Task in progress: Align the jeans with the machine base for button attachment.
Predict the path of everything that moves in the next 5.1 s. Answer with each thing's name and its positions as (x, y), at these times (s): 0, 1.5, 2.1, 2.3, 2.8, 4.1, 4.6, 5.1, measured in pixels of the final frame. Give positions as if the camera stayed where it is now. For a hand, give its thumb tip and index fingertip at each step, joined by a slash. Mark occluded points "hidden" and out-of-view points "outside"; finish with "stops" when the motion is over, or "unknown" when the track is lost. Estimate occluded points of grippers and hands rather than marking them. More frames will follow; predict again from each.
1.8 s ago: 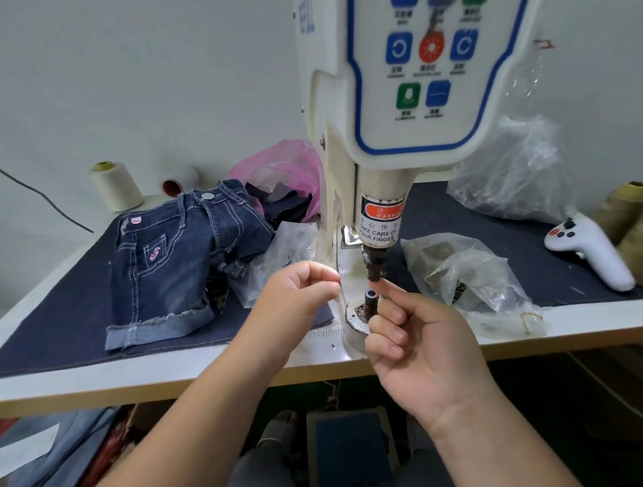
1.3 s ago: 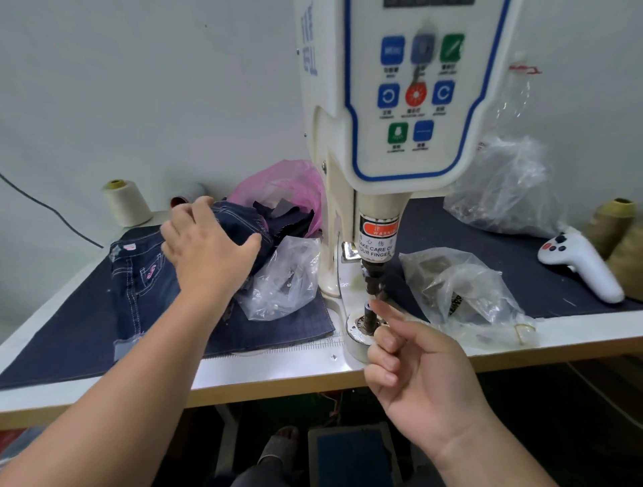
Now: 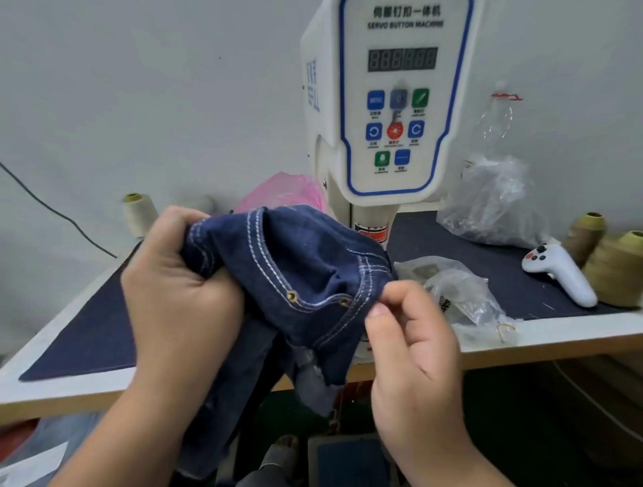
dark blue denim shorts: (281, 301) (341, 407) (346, 414) (362, 411) (401, 408) (299, 401) (370, 425) (426, 414)
left hand: (232, 254)/(224, 242) (351, 352)/(335, 334) (334, 381)/(314, 342) (328, 375)/(327, 327) (403, 344)/(417, 347) unknown
right hand: (369, 308)/(357, 313) (388, 399)/(372, 392) (399, 363)/(387, 283) (394, 368)/(380, 320) (396, 358)/(415, 322) (332, 457)/(351, 342) (441, 392)/(437, 340) (450, 400)/(432, 336)

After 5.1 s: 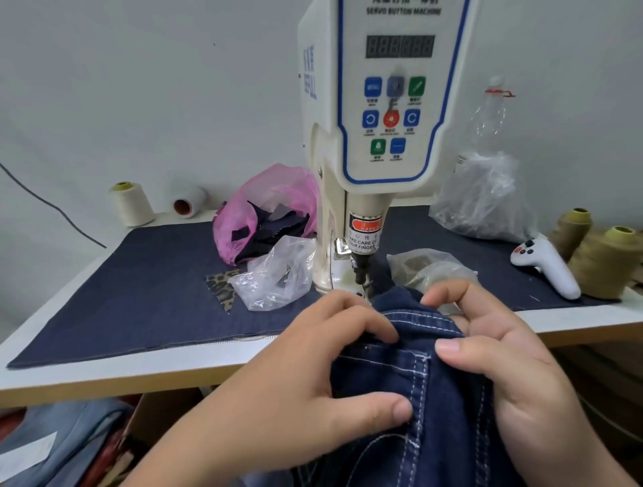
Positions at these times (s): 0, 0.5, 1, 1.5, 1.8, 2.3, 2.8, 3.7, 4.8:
dark blue denim shorts: (417, 392) (389, 420) (348, 415) (350, 389) (382, 375) (359, 366) (360, 359) (349, 356) (343, 356)
left hand: (416, 408)/(404, 333) (392, 397)/(390, 373) (364, 374)/(375, 356) (351, 358)/(370, 329) (365, 334)/(375, 326) (341, 305)/(350, 301) (359, 286)/(351, 285) (338, 288)/(342, 282) (347, 301)/(348, 282)
right hand: (440, 379)/(424, 320) (442, 425)/(421, 345) (393, 440)/(362, 391) (393, 380)/(383, 339) (387, 330)/(378, 289) (370, 308)/(369, 284) (374, 283)/(370, 265) (365, 281)/(359, 261) (363, 290)/(368, 278)

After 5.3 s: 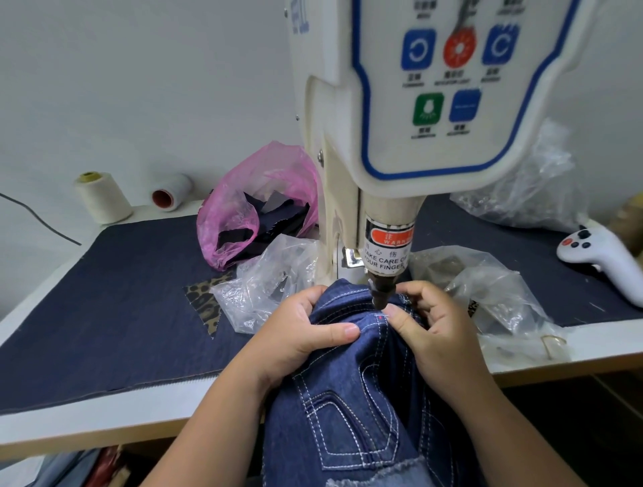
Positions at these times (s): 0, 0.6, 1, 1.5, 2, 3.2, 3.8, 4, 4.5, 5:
right hand: (382, 307)/(388, 290) (384, 309)/(385, 294) (385, 308)/(384, 296) (382, 308)/(384, 303) (384, 307)/(384, 300) (383, 304)/(383, 301) (385, 306)/(384, 298) stops

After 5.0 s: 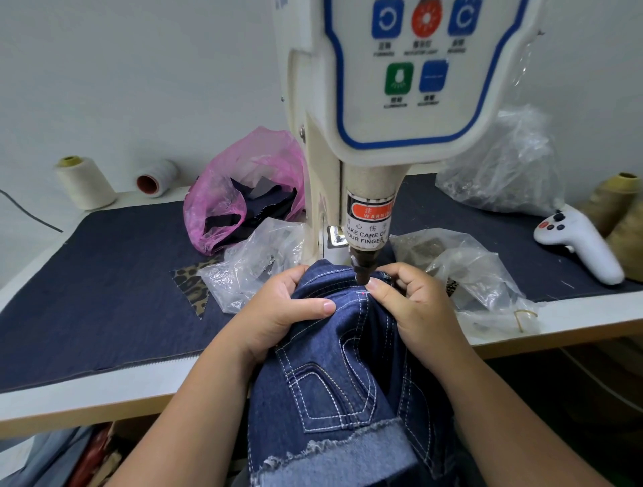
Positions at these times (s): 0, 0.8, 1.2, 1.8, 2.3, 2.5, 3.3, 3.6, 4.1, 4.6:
dark blue denim shorts: (347, 378) (346, 378) (345, 378) (346, 378) (346, 378) (347, 379) (346, 379) (346, 378) (345, 378) (344, 407)
left hand: (337, 306)/(342, 277) (337, 306)/(344, 275) (337, 306)/(344, 277) (336, 308)/(343, 277) (335, 306)/(343, 277) (335, 308)/(343, 277) (335, 309)/(341, 277) (337, 308)/(343, 277) (339, 306)/(343, 276) (351, 324)/(347, 306)
right hand: (369, 278)/(363, 272) (370, 279)/(362, 273) (369, 279)/(362, 274) (370, 279)/(362, 274) (369, 279)/(361, 276) (371, 276)/(361, 277) (383, 268)/(360, 273) (381, 270)/(362, 274) (381, 271)/(361, 275) (392, 287)/(377, 279)

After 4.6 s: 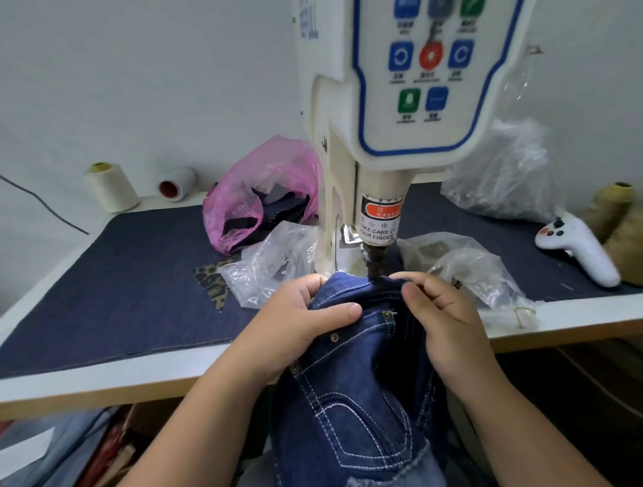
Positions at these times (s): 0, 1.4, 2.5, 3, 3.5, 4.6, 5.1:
dark blue denim shorts: (357, 387) (279, 456) outside outside (313, 457) (295, 458) (291, 451)
left hand: (363, 313)/(359, 298) (206, 336)/(253, 304) (391, 475)/(372, 403) (383, 436)/(384, 364) (289, 329)/(300, 298) (211, 261)/(219, 255) (215, 254)/(218, 245)
right hand: (400, 281)/(386, 273) (374, 453)/(363, 430) (383, 411)/(360, 397) outside/(415, 455) (379, 356)/(397, 330) (448, 485)/(478, 438) outside

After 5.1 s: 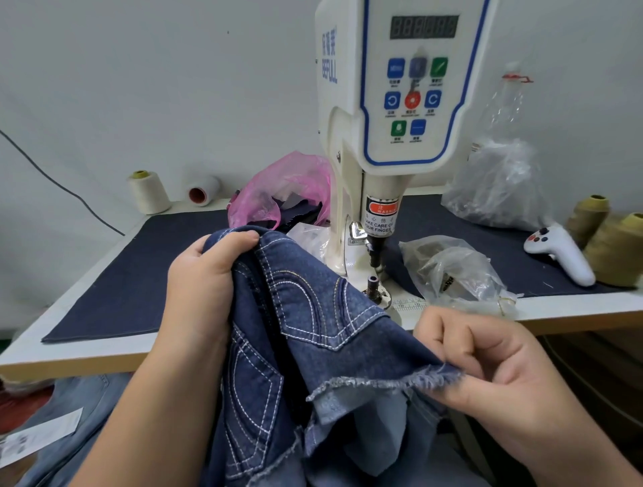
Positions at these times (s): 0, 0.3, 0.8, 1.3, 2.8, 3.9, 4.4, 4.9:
dark blue denim shorts: (311, 367) (304, 368) (313, 354) (313, 358) (333, 384) hidden hidden (181, 235)
left hand: (254, 236)/(256, 230) (250, 231)/(248, 228) (258, 243)/(257, 239) (281, 230)/(309, 244) (316, 294)/(324, 295) unknown
right hand: (415, 387)/(480, 383) (413, 388)/(424, 382) (469, 322)/(458, 312) (347, 378)/(377, 271) (400, 339)/(417, 317) unknown

